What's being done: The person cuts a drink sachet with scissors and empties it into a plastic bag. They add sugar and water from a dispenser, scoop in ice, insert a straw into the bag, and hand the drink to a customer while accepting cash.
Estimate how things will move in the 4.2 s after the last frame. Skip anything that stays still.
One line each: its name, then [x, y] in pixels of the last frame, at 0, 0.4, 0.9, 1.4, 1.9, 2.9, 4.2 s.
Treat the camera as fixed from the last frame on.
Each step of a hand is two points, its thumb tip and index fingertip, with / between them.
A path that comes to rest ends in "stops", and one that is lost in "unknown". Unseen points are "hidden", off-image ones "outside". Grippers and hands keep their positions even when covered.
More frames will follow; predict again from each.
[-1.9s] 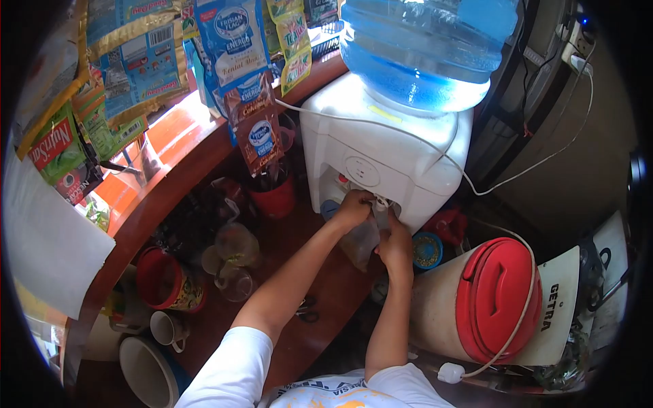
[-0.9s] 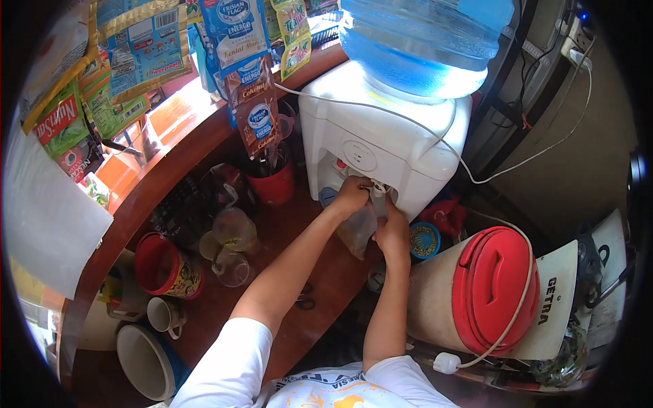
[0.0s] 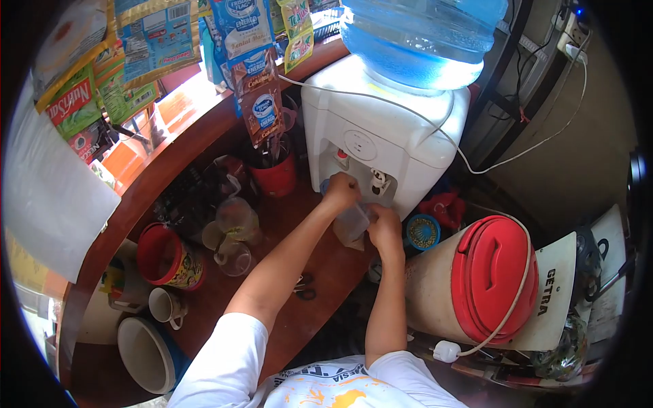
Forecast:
clear plastic drink bag: [351, 224] [359, 224] [280, 310] outside outside outside outside
left hand: [348, 193]/[360, 192] [340, 214]/[356, 192] [245, 321]/[252, 300] outside outside outside outside
right hand: [375, 216]/[371, 201] [406, 233]/[396, 216] [305, 309]/[291, 300] [270, 405]/[259, 394] outside [169, 340]/[167, 336] [163, 350]/[163, 346]

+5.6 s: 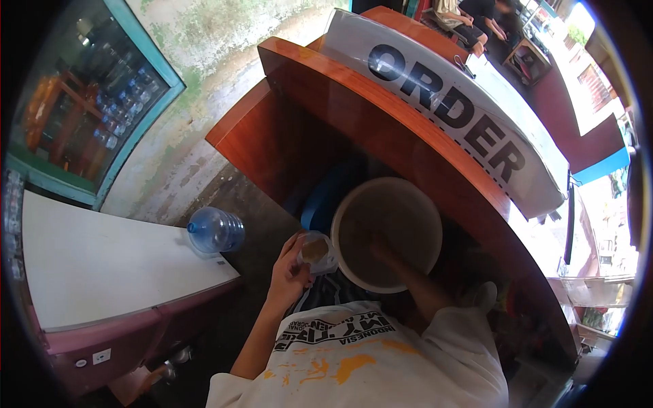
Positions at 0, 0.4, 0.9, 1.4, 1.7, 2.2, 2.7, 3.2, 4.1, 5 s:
clear plastic drink bag: [316, 254] [321, 253] [322, 254] [318, 257] [314, 256] [306, 262] [310, 256] [319, 257] [324, 258] [312, 256]
translucent ice scoop: hidden [360, 258] [363, 242] [332, 257] [336, 257] [346, 247] [352, 241] [357, 236] [333, 260] hidden
left hand: [306, 268]/[305, 236] [311, 266]/[312, 235] [312, 269]/[314, 234] [309, 272]/[312, 239] [304, 272]/[303, 240] [295, 279]/[291, 248] [298, 276]/[295, 244] [307, 273]/[305, 241] [312, 274]/[314, 241] [302, 275]/[298, 242]
right hand: [364, 237]/[363, 229] [369, 252]/[368, 250] [382, 256]/[380, 258] [354, 263]/[357, 263] [359, 280]/[361, 281] [363, 246]/[364, 242] [358, 235]/[357, 233] [367, 245]/[368, 239] [358, 268]/[362, 268] [356, 245]/[356, 241]

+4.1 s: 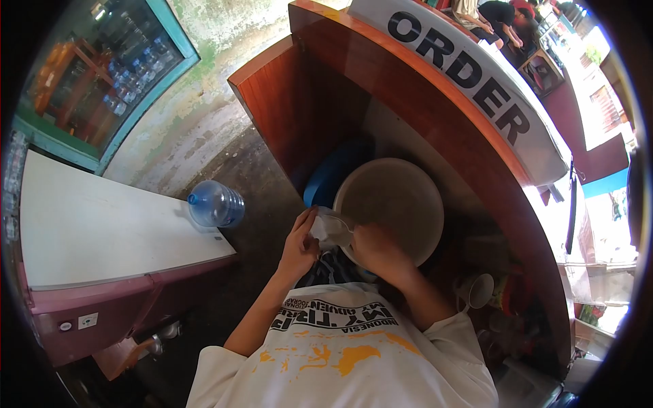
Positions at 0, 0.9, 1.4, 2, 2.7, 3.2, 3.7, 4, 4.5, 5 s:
clear plastic drink bag: [326, 228] [315, 225] [314, 225] [312, 227] [319, 221] [321, 224] [313, 224] [311, 224] stops
translucent ice scoop: [336, 231] hidden hidden hidden [361, 217] [367, 217] [340, 221] hidden hidden hidden
left hand: [312, 244]/[317, 210] [302, 243]/[302, 210] [300, 245]/[300, 211] [299, 246]/[298, 211] [308, 238]/[306, 203] [308, 240]/[311, 205] [303, 243]/[304, 207] [298, 242]/[298, 205] stops
right hand: [360, 240]/[364, 241] [357, 226]/[357, 222] [363, 230]/[364, 224] [361, 216]/[360, 216] [374, 228]/[374, 228] [389, 227]/[391, 230] [357, 234]/[361, 232] [375, 225]/[377, 219] [359, 224]/[358, 221] [362, 233]/[366, 225]

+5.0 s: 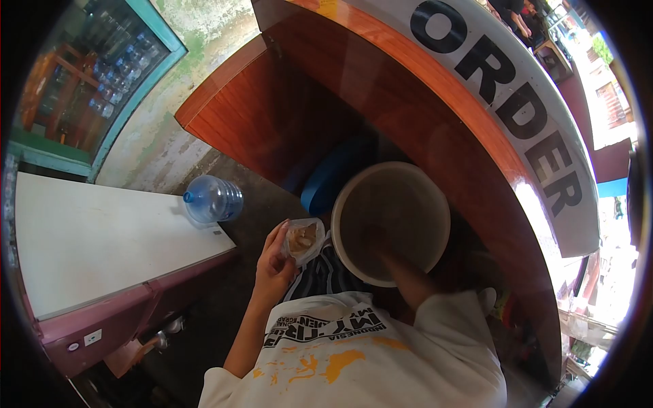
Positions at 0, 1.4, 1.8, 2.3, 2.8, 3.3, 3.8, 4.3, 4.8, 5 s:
clear plastic drink bag: [303, 240] [311, 245] [314, 244] [312, 239] [295, 226] [289, 241] [287, 235] [301, 235] [311, 248] [302, 252]
translucent ice scoop: hidden [364, 216] [375, 220] [340, 241] [387, 221] [376, 219] [369, 218] [365, 217] [376, 241] [339, 257]
left hand: [291, 264]/[287, 224] [297, 266]/[297, 225] [300, 265]/[301, 223] [302, 259]/[311, 218] [281, 246]/[286, 198] [273, 265]/[274, 215] [275, 264]/[277, 215] [282, 260]/[290, 211] [296, 264]/[303, 222] [298, 265]/[304, 222]
right hand: [362, 235]/[367, 226] [375, 229]/[376, 229] [394, 233]/[393, 237] [365, 238]/[374, 238] [410, 239]/[417, 233] [382, 191]/[387, 182] [369, 203]/[371, 201] [377, 227]/[376, 228] [403, 254]/[405, 256] [369, 260]/[379, 256]

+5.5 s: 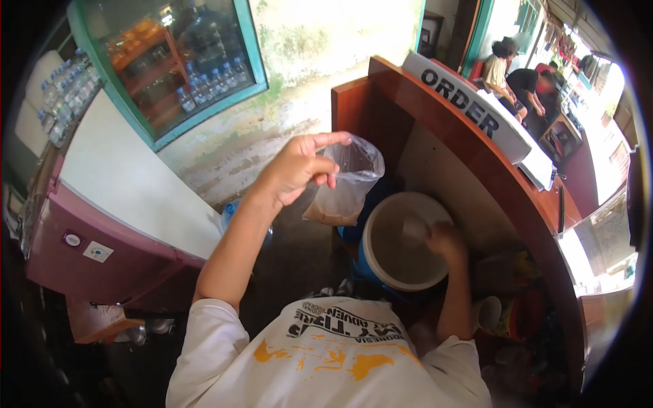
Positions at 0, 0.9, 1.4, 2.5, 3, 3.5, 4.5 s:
clear plastic drink bag: [343, 184] [325, 190] [332, 180] [390, 222] [427, 244] [422, 227] [483, 5]
left hand: [337, 170]/[349, 142] [289, 186]/[308, 148] [301, 184]/[321, 150] [371, 214]/[386, 181] [401, 238]/[426, 203] [404, 228]/[432, 194] unknown
right hand: [427, 236]/[432, 237] [382, 270]/[384, 268] [391, 271]/[389, 267] [523, 319]/[526, 316] [525, 287]/[532, 286] unknown

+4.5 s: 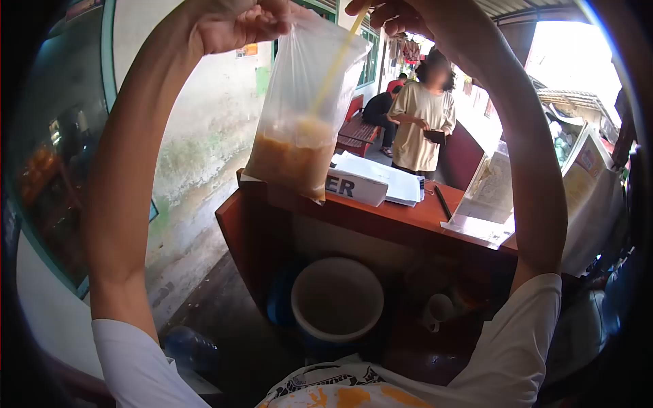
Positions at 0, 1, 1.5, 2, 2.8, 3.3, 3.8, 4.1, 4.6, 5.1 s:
clear plastic drink bag: [304, 114] [367, 97] [360, 99] [368, 102] [355, 110] [357, 117] [353, 120] [357, 115] [365, 116] [355, 115]
yellow drinking straw: [335, 67] [384, 60] [379, 66] [388, 69] [362, 79] [364, 86] [368, 86] [369, 86] [381, 64] [366, 82]
rupiah banknotes: hidden hidden hidden hidden [330, 98] [330, 98] [330, 98] [330, 98] [323, 124] [360, 140]
left hand: [287, 22]/[311, 22] [365, 41]/[370, 41] [357, 49]/[366, 46] [365, 59]/[377, 55] [355, 75]/[368, 73] [360, 78]/[372, 77] [368, 81]/[376, 81] [370, 83]/[378, 85] [375, 86]/[385, 85] [361, 84]/[376, 84]
right hand: outside [414, 61]/[424, 56] [398, 83]/[405, 61] [399, 81]/[404, 79] [388, 89]/[393, 88] [388, 92]/[392, 94] [345, 111]/[345, 107] [313, 98]/[329, 107] [326, 115]/[329, 127] [363, 118]/[367, 120]

